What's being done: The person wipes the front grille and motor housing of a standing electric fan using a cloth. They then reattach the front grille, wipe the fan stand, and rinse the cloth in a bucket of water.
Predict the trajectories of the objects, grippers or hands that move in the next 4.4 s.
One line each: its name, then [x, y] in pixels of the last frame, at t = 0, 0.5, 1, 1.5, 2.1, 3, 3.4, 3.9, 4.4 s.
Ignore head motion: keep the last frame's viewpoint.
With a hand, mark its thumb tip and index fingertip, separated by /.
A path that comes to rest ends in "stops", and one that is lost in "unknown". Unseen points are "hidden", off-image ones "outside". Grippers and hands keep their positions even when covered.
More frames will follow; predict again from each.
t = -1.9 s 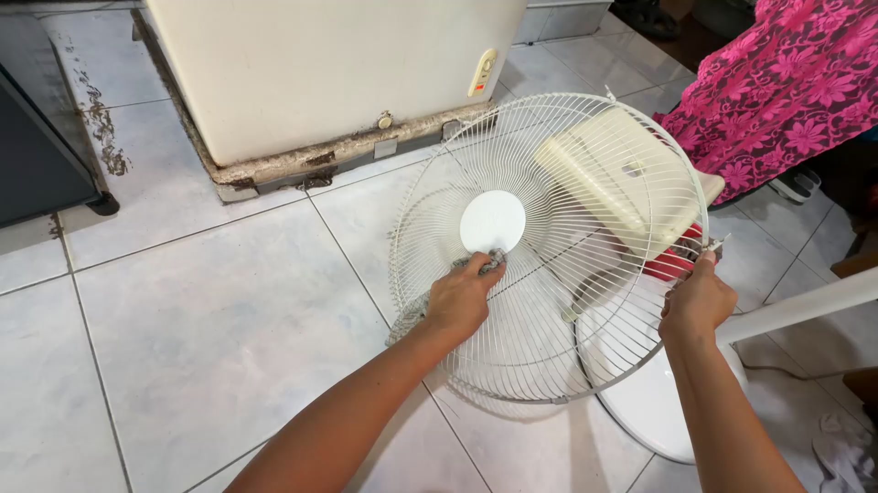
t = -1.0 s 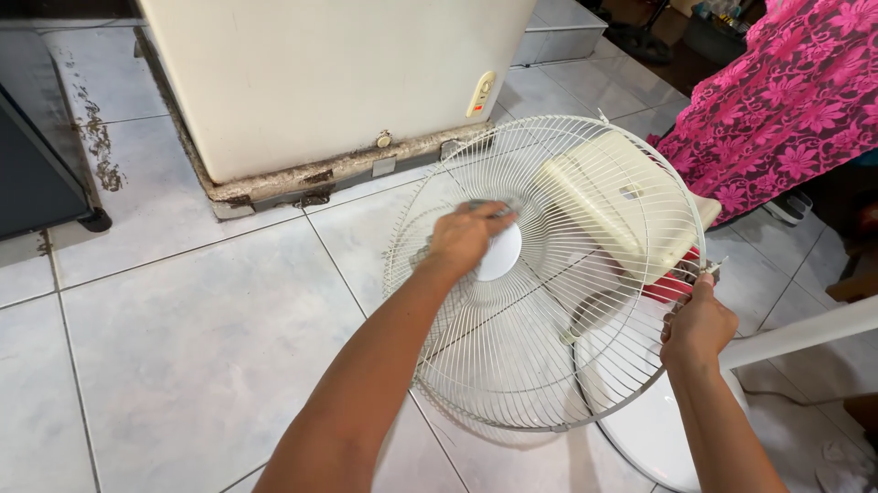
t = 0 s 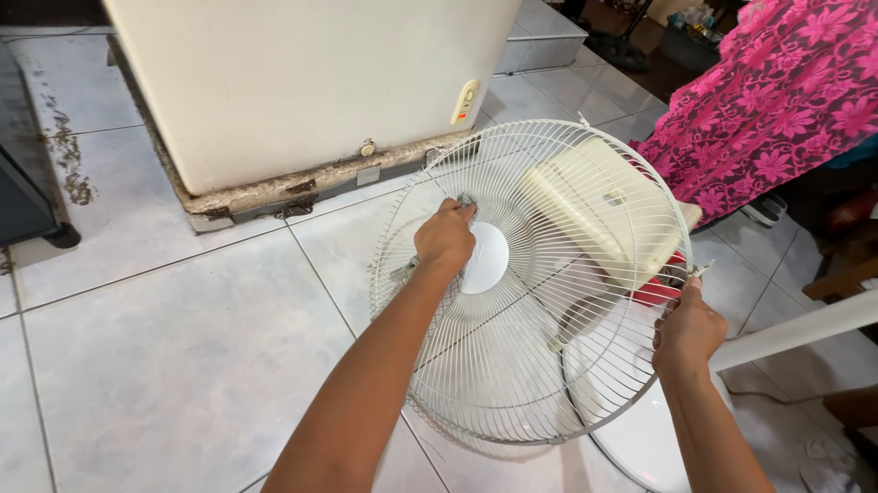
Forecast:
grey checkered cloth: [423, 267] [429, 305] [484, 362] [500, 383] [542, 388] [513, 422] [453, 407] [488, 442] [479, 379]
left hand: [459, 227]/[473, 207] [517, 248]/[531, 235] [548, 242]/[558, 226] [523, 283]/[514, 251] [663, 361]/[692, 323] [550, 364]/[564, 319] [465, 310]/[471, 290] [546, 396]/[539, 348] [486, 283]/[489, 258]
right hand: [694, 278]/[676, 306] [695, 279]/[676, 312] [690, 280]/[663, 306] [699, 275]/[669, 303] [688, 264]/[658, 260] [671, 259]/[635, 278] [675, 266]/[638, 282] [692, 252]/[653, 282] [696, 240]/[661, 276]

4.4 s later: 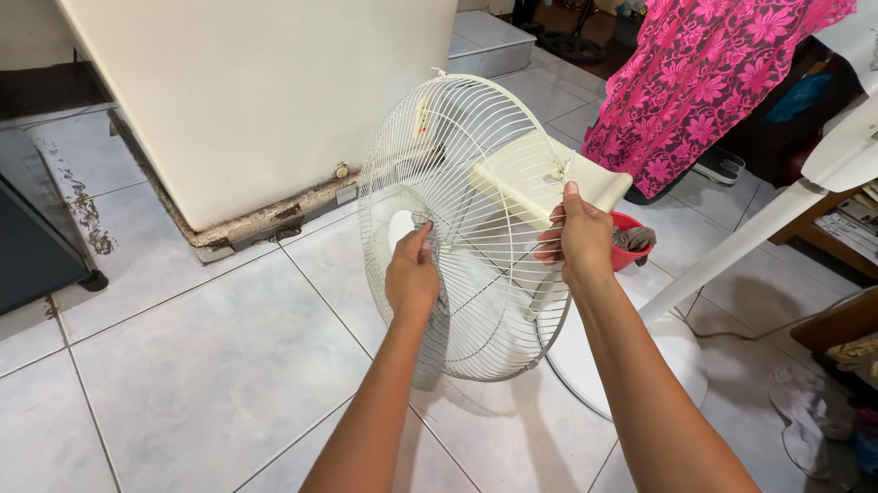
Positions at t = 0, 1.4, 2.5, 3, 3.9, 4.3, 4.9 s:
white wire fan grille: [466, 229] [469, 228] [469, 212] [465, 206] [475, 190] [455, 195] [466, 200]
grey checkered cloth: [431, 322] [458, 328] [448, 304] [455, 248] [433, 255] [416, 194] [457, 217]
left hand: [425, 246]/[427, 227] [446, 266]/[454, 226] [445, 236]/[437, 203] [535, 212]/[550, 179] [441, 157]/[451, 140] [483, 123]/[495, 99] [535, 175]/[563, 146]
right hand: [573, 185]/[557, 218] [583, 193]/[567, 224] [560, 201]/[544, 232] [564, 199]/[546, 228] [581, 222]/[554, 252] [568, 229]/[546, 259] [579, 178]/[563, 195]

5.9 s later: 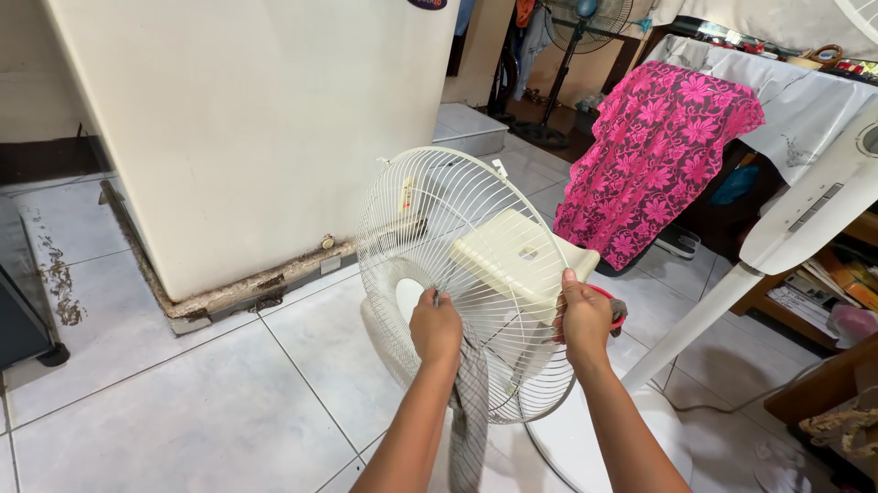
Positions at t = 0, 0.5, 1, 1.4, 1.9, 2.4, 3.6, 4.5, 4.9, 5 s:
white wire fan grille: [469, 283] [467, 283] [472, 282] [460, 281] [458, 279] [469, 283] [448, 284] [457, 288] stops
grey checkered cloth: [469, 383] [465, 317] [440, 371] [449, 357] [437, 279] [480, 316] [426, 358] [461, 375] [455, 341] [456, 334]
left hand: [445, 294]/[433, 289] [544, 256]/[552, 227] [433, 307]/[431, 282] [430, 283]/[411, 282] [496, 212]/[498, 192] [525, 283]/[544, 252] [438, 308]/[443, 276] [446, 303]/[438, 284] [529, 277]/[522, 256] [529, 275]/[526, 253]
right hand: [569, 269]/[559, 300] [569, 273]/[553, 298] [573, 274]/[562, 305] [556, 272]/[548, 307] [552, 272]/[543, 304] [556, 254]/[545, 285] [555, 274]/[543, 306] [534, 264]/[531, 295] [541, 264]/[525, 284] [545, 265]/[532, 291]

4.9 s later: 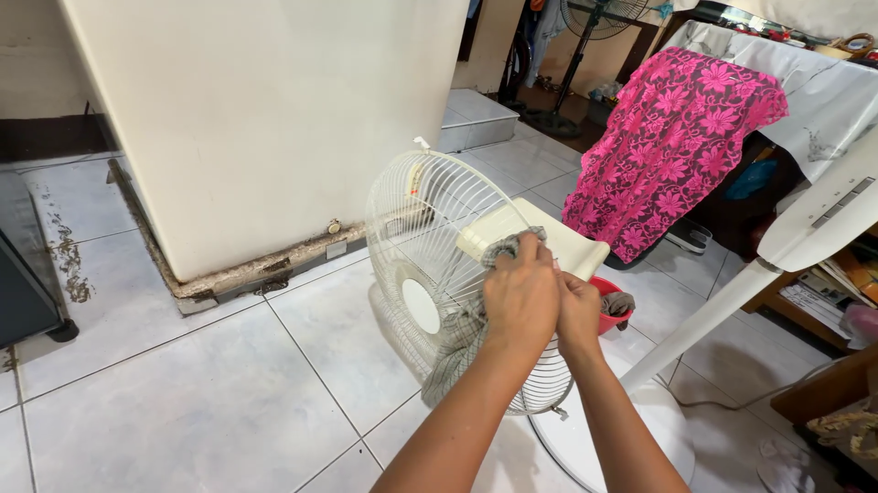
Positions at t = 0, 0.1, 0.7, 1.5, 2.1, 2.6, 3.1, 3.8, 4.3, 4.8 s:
white wire fan grille: [466, 282] [471, 281] [485, 281] [474, 284] [477, 284] [476, 282] [481, 284] [491, 287] stops
grey checkered cloth: [466, 336] [468, 328] [445, 365] [457, 307] [423, 340] [427, 311] [417, 295] [428, 329] [416, 316] [398, 290]
left hand: [545, 274]/[538, 251] [545, 271]/[542, 249] [443, 307]/[440, 288] [535, 242]/[539, 216] [455, 285]/[466, 258] [471, 248]/[476, 224] [481, 249]/[503, 219] [427, 261]/[419, 252] [400, 236]/[422, 252] [402, 256]/[378, 242]
right hand: [557, 260]/[539, 280] [561, 261]/[545, 288] [569, 264]/[560, 297] [564, 267]/[553, 295] [566, 268]/[559, 302] [569, 270]/[564, 303] [577, 271]/[568, 301] [593, 276]/[574, 302] stops

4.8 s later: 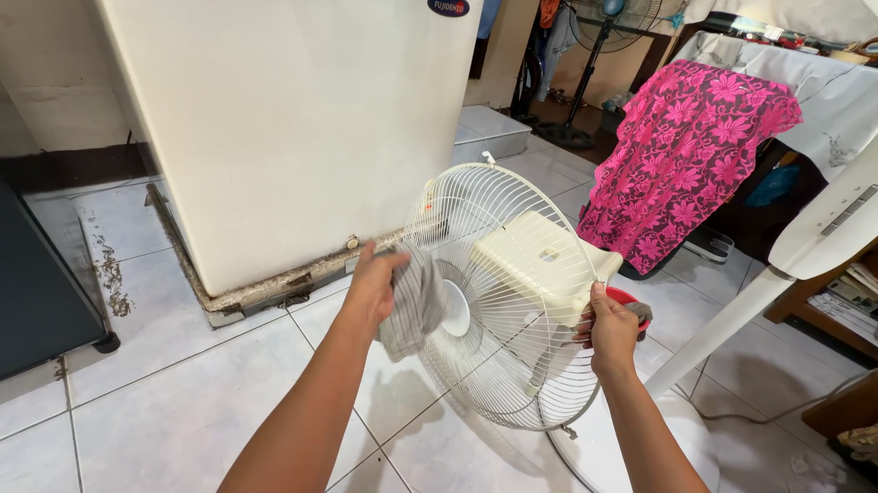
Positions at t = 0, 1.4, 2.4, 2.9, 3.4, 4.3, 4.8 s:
white wire fan grille: [503, 296] [489, 296] [503, 305] [497, 307] [481, 304] [499, 309] [493, 306]
grey checkered cloth: [414, 301] [454, 303] [451, 358] [471, 349] [460, 280] [471, 370] [442, 336]
left hand: [417, 269]/[395, 255] [509, 284]/[492, 247] [485, 337]/[493, 305] [495, 324]/[492, 289] [537, 268]/[555, 231] [470, 342]/[468, 314] [492, 302]/[491, 276]
right hand: [600, 284]/[587, 314] [584, 286]/[577, 317] [646, 302]/[591, 340] [560, 260]/[562, 299] [572, 257]/[567, 293] [601, 266]/[586, 294] [594, 266]/[584, 298]

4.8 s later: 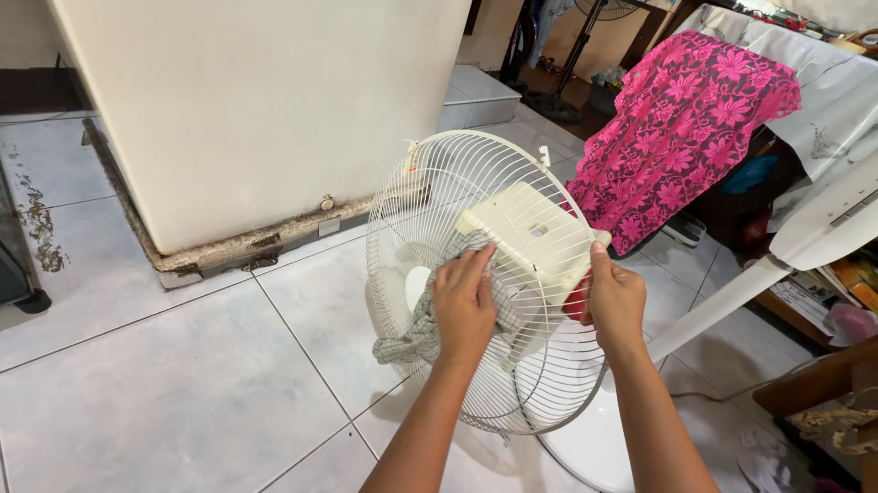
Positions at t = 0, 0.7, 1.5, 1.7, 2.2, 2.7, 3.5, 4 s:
white wire fan grille: [487, 282] [481, 281] [477, 282] [476, 281] [470, 278] [488, 277] [464, 262] [471, 268]
grey checkered cloth: [432, 312] [431, 330] [445, 262] [432, 266] [436, 259] [451, 337] [423, 352] [434, 348]
left hand: [488, 278]/[490, 250] [469, 290]/[450, 255] [537, 226]/[556, 197] [514, 191]/[529, 172] [516, 214]/[516, 178] [460, 298]/[448, 273] [445, 303]/[437, 276] [449, 307]/[443, 278]
right hand: [600, 246]/[585, 279] [589, 243]/[578, 283] [575, 237]/[565, 281] [570, 238]/[562, 284] [568, 238]/[560, 282] [602, 249]/[592, 286] [594, 249]/[580, 287] [591, 245]/[579, 282]

